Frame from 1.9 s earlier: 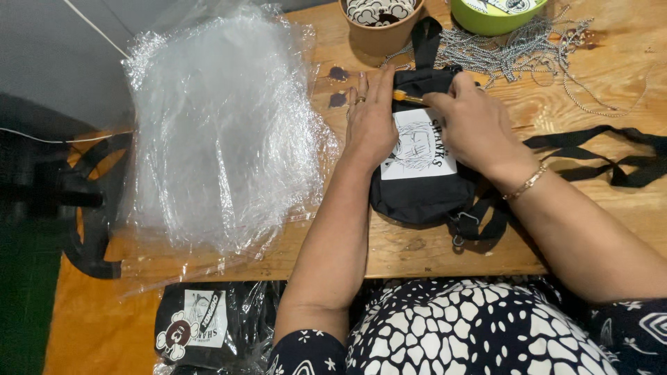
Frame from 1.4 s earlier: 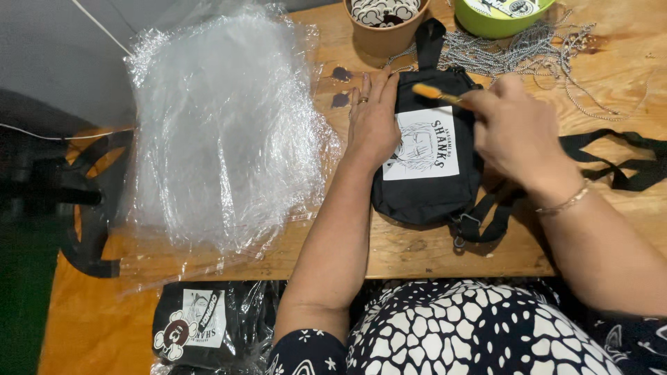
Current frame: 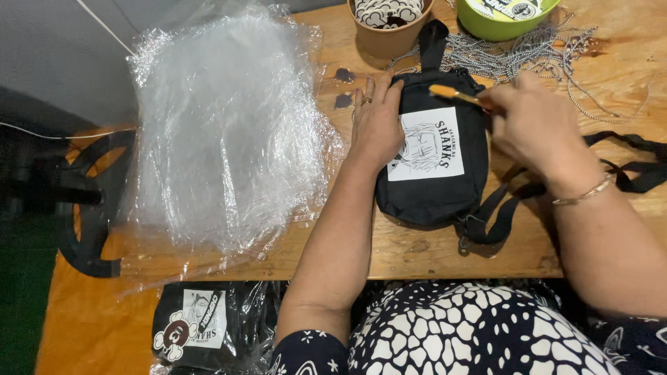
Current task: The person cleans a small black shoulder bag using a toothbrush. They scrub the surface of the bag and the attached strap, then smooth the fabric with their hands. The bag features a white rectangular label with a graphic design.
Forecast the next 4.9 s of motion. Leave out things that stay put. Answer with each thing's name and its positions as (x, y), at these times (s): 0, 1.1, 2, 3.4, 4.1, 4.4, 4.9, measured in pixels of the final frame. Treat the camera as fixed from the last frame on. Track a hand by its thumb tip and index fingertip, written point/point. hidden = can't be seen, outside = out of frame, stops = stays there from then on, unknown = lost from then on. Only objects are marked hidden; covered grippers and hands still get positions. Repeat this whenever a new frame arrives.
orange toothbrush: (490, 105) (488, 167) (500, 97) (536, 75) (532, 82) (519, 87) (511, 91)
left hand: (387, 120)/(400, 82) (385, 120)/(399, 83) (387, 120)/(399, 82) (462, 148)/(457, 114) (461, 147)/(453, 117) (448, 150)/(443, 120) (452, 141)/(436, 130)
right hand: (496, 110)/(479, 101) (508, 165)/(480, 165) (509, 100)/(490, 91) (536, 76)/(527, 65) (542, 86)/(531, 77) (519, 92)/(512, 80) (487, 97)/(491, 83)

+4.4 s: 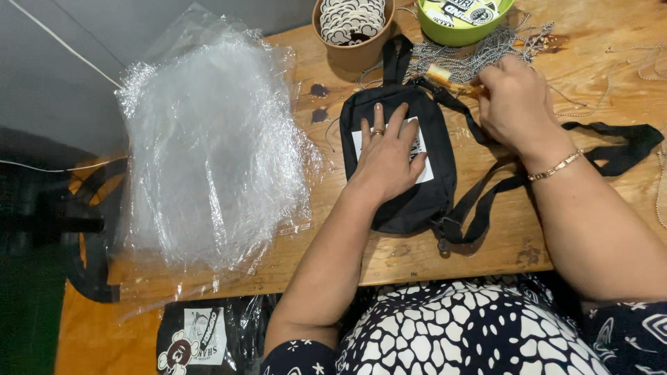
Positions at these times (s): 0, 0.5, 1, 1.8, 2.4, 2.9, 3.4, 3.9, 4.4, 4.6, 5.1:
small black shoulder bag with white label: (400, 158) (397, 160) (397, 160) (394, 159) (384, 159) (375, 158) (374, 159) (372, 165) stops
left hand: (423, 154)/(415, 126) (424, 145)/(409, 136) (418, 148)/(408, 138) (419, 131)/(399, 140) (415, 121)/(398, 141) (388, 118)/(380, 139) (384, 126)/(374, 143) (385, 132)/(372, 149) (391, 138)/(379, 152) (392, 138)/(382, 152) (391, 143)/(378, 144)
right hand: (487, 92)/(479, 82) (455, 100)/(459, 86) (471, 100)/(465, 94) (435, 140)/(444, 135) (418, 147)/(410, 135) (416, 136)/(411, 118) (419, 147)/(424, 138) (437, 125)/(441, 110) (437, 128)/(444, 109) (443, 126)/(441, 104) (448, 115)/(444, 119)

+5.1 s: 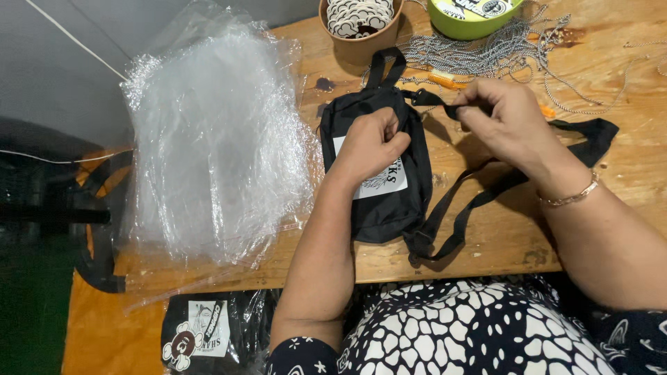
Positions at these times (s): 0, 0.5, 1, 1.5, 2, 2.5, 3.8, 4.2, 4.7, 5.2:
left hand: (398, 139)/(385, 140) (404, 146)/(390, 145) (405, 146)/(403, 126) (399, 132)/(404, 134) (416, 142)/(398, 141) (414, 140)/(398, 138) (420, 113)/(420, 88) (420, 117)/(413, 104) (437, 121)/(432, 143) (472, 220)/(481, 192)
right hand: (458, 111)/(454, 115) (487, 75)/(486, 63) (470, 91)/(481, 81) (428, 159)/(424, 151) (447, 179)/(439, 175) (497, 184)/(484, 185) (467, 144)/(437, 108) (469, 144)/(450, 93) (488, 123)/(488, 69) (499, 72)/(503, 15)

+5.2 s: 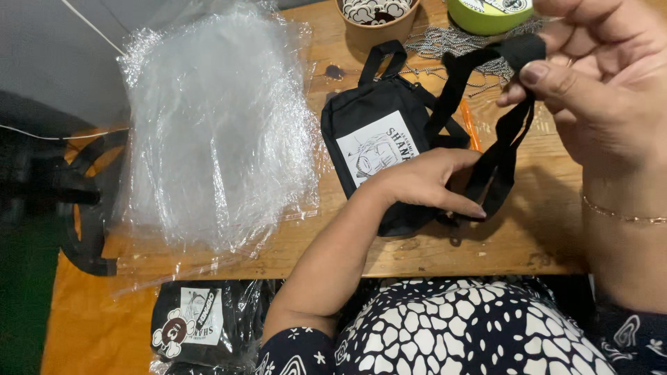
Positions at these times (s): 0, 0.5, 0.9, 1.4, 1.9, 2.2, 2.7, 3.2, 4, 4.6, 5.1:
small black shoulder bag with white label: (388, 152) (385, 152) (391, 148) (388, 142) (388, 141) (390, 141) (393, 143) (393, 145) (393, 144) (401, 148) (405, 150)
left hand: (483, 217)/(492, 189) (480, 204)/(485, 184) (456, 120)/(471, 126) (452, 109)/(462, 111) (471, 161)/(462, 168) (478, 166)/(466, 179) (467, 149)/(463, 155) (467, 140)/(469, 154) (474, 152)/(468, 169) (468, 168)/(476, 148) (441, 119)/(465, 122)
right hand: (528, 65)/(537, 4) outside/(580, 15) (480, 101)/(494, 97) (447, 162)/(469, 172) (481, 74)/(500, 82) (529, 12)/(532, 22) (546, 4)/(542, 10) (564, 23)/(550, 9) (507, 43)/(516, 46) (470, 103)/(459, 110) (430, 182)/(456, 197)

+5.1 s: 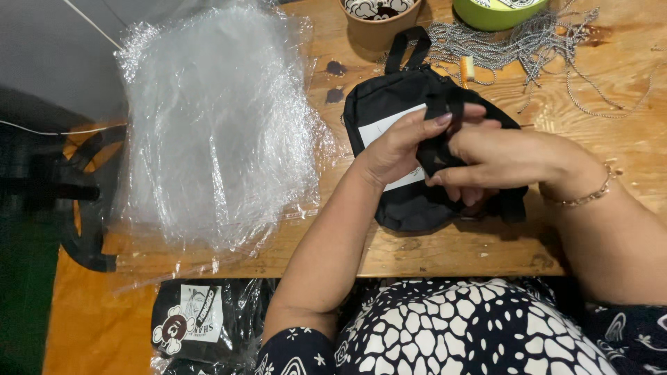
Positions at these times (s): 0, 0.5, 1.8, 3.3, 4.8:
left hand: (447, 118)/(471, 121) (425, 96)/(420, 98) (470, 137)/(461, 107) (444, 116)/(448, 107) (427, 87)/(445, 78)
right hand: (434, 182)/(460, 198) (508, 215)/(492, 207) (449, 94)/(445, 89) (472, 185)/(472, 182) (469, 103)/(468, 105)

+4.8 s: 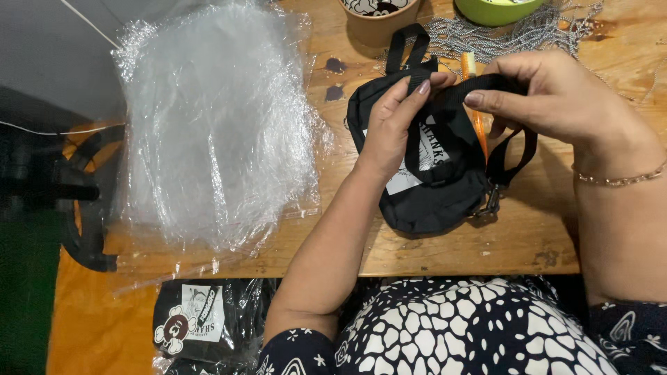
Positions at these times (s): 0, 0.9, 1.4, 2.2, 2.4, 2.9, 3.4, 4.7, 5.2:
left hand: (427, 86)/(445, 76) (403, 78)/(420, 84) (395, 74)/(413, 79) (394, 76)/(413, 78) (397, 76)/(413, 80) (399, 76)/(416, 80) (401, 78)/(411, 81) (419, 95)/(414, 83) (433, 103)/(435, 90)
right hand: (470, 101)/(469, 103) (481, 68)/(487, 51) (467, 81)/(478, 66) (459, 92)/(459, 72) (462, 89)/(457, 68) (453, 81)/(446, 87) (437, 114)/(435, 113) (437, 156)/(443, 148) (442, 174)/(455, 171)

